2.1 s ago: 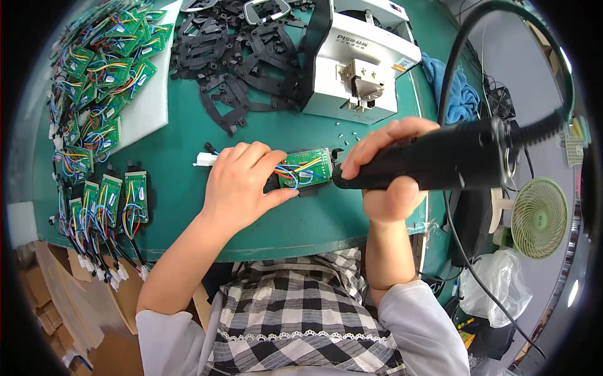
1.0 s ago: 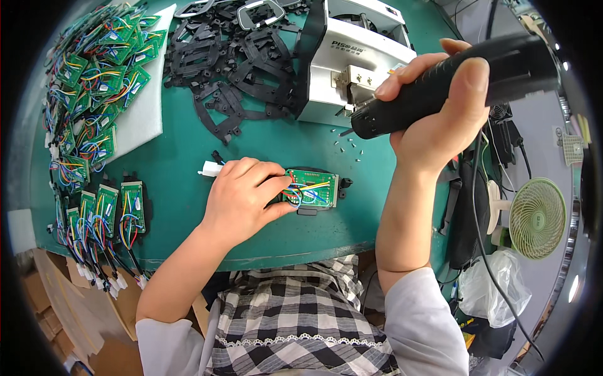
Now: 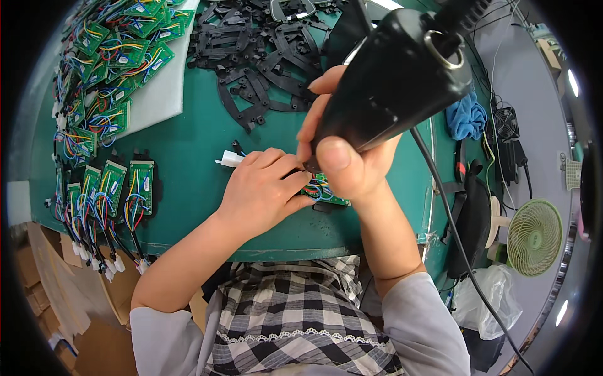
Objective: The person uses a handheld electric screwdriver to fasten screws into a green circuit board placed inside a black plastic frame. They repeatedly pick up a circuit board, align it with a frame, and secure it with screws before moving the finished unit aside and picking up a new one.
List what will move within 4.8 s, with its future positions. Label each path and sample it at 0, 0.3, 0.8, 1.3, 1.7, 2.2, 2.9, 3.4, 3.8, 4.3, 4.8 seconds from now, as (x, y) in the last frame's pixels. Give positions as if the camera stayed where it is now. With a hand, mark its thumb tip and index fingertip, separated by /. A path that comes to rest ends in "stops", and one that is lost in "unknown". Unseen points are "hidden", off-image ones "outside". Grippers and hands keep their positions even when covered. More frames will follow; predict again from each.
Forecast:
black electric screwdriver: (391, 85) (482, 114) (481, 90) (406, 131) (401, 147) (391, 152) (433, 149) (429, 144) (427, 141) (422, 139) (423, 136)
wired green circuit board in black frame: (322, 188) (325, 186) (325, 186) (321, 190) (318, 191) (319, 193) (223, 152) (69, 180) stops
black plastic frame: hidden hidden hidden hidden hidden hidden hidden hidden (290, 4) (287, 5) (273, 8)
left hand: (305, 199)/(305, 178) (307, 200)/(303, 179) (306, 188)/(302, 178) (301, 181)/(301, 174) (299, 179)/(296, 176) (300, 178)/(299, 178) (209, 194)/(177, 155) (78, 167)/(62, 155) (248, 49)/(234, 32) (282, 11)/outside (253, 9)/(255, 11)
right hand: (340, 127)/(336, 74) (515, 108)/(474, 59) (503, 73)/(464, 48) (379, 169)/(362, 100) (347, 203)/(349, 110) (352, 187)/(333, 110) (481, 133)/(443, 101) (477, 131)/(441, 100) (469, 128)/(440, 103) (463, 128)/(437, 105) (460, 125)/(435, 105)

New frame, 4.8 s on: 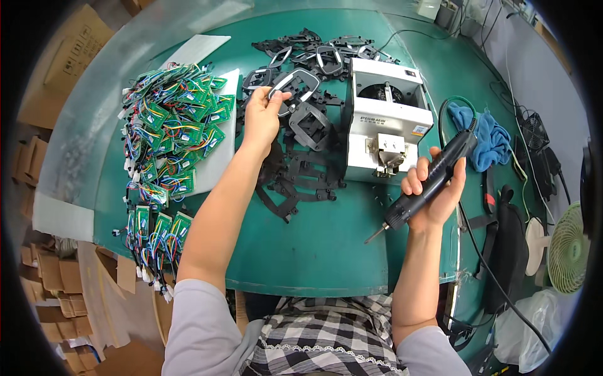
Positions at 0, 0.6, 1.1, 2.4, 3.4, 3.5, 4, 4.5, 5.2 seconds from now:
black electric screwdriver: (430, 181) (432, 182) (439, 183) (438, 185) (483, 155) (482, 150) (454, 125) (443, 176) (440, 185)
black plastic frame: (294, 90) (298, 108) (335, 240) stops
green circuit board with wires: hidden hidden (150, 198) (107, 152) (331, 241) stops
left hand: (280, 93)/(282, 93) (277, 131)/(287, 118) (302, 245)/(315, 225) (111, 153)/(106, 154) (324, 261)/(320, 233) stops
right hand: (464, 161)/(435, 149) (468, 162)/(440, 150) (475, 163)/(445, 149) (476, 163)/(445, 150) (513, 153)/(495, 108) (515, 146)/(498, 100) (453, 103)/(449, 86) (467, 163)/(447, 132) (468, 178)/(440, 143)

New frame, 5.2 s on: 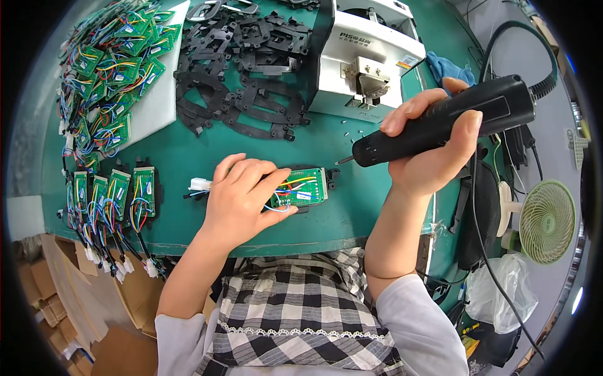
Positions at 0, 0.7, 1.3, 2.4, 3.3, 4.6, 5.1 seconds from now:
black electric screwdriver: (443, 122) (417, 113) (405, 109) (428, 122) (418, 120) (330, 69) (346, 81)
right hand: (482, 119)/(442, 76) (407, 125)/(392, 71) (393, 131)/(368, 77) (434, 130)/(406, 82) (444, 122)/(401, 78) (272, 94)/(293, 56) (305, 94)/(313, 58)

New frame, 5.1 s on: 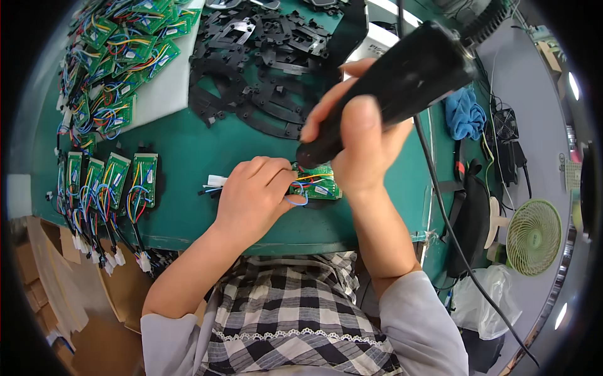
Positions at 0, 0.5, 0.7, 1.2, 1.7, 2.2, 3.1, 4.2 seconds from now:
black electric screwdriver: (386, 94) (484, 87) (460, 103) (380, 130) (370, 159) (424, 139) (399, 142) (437, 148)
black plastic frame: (317, 183) (321, 184) (319, 183) (312, 191) (312, 195) (302, 177) (91, 183) (91, 183)
green circuit board with wires: (314, 181) (315, 182) (314, 181) (308, 187) (305, 188) (296, 178) (90, 180) (90, 180)
left hand: (296, 202)/(291, 181) (299, 181)/(287, 173) (299, 179)/(290, 171) (292, 174)/(290, 168) (289, 175)/(289, 170) (297, 204)/(291, 167) (351, 147)/(356, 148) (275, 83)/(273, 69)
right hand: (358, 100)/(349, 65) (503, 61)/(476, 47) (501, 89)/(457, 58) (360, 163)/(346, 95) (341, 211)/(322, 106) (489, 127)/(433, 78) (459, 160)/(387, 103) (488, 150)/(455, 100)

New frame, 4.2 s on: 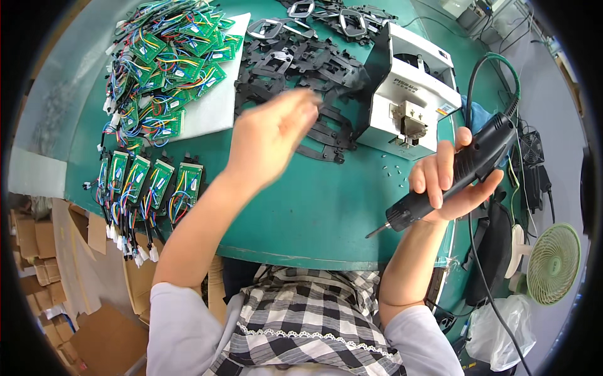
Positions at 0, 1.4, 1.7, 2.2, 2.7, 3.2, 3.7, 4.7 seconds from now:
black plastic frame: (330, 89) (341, 196) stops
green circuit board with wires: hidden (136, 142) (133, 145) (131, 147) (90, 120) (144, 124) (108, 145) (338, 191)
left hand: (312, 113)/(310, 100) (122, 135)/(114, 136) (124, 155)/(116, 160) (119, 135)/(116, 138) (88, 117)/(92, 116) (126, 119)/(121, 111) (118, 146)/(97, 134) (318, 209)/(332, 175)
right hand: (501, 175)/(468, 129) (508, 178)/(479, 133) (505, 174)/(475, 131) (500, 170)/(468, 129) (499, 164)/(468, 126) (503, 165)/(474, 128) (497, 163)/(467, 125) (505, 170)/(476, 128)

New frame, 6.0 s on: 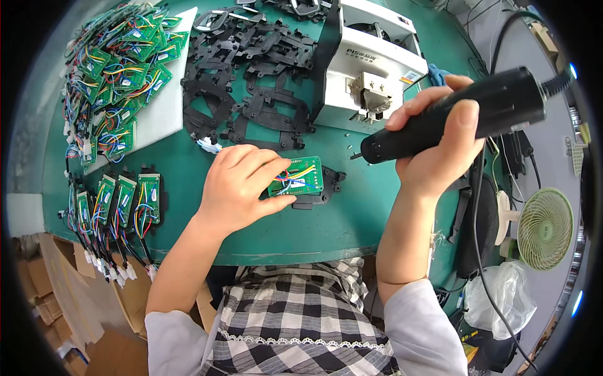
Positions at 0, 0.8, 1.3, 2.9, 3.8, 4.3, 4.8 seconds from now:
black electric screwdriver: (450, 116) (413, 117) (417, 111) (407, 149) (433, 96) (471, 83) (467, 95)
green circuit board with wires: (296, 177) (305, 183) (303, 184) (304, 181) (310, 181) stops
left hand: (286, 197)/(283, 164) (293, 203)/(297, 170) (291, 205)/(295, 171) (285, 203)/(297, 168) (289, 202)/(283, 176) stops
right hand: (470, 95)/(444, 75) (393, 121)/(388, 86) (424, 105)/(401, 77) (376, 188)/(372, 120) (471, 72)/(427, 49) (499, 53)/(472, 39) (502, 85)/(472, 46)

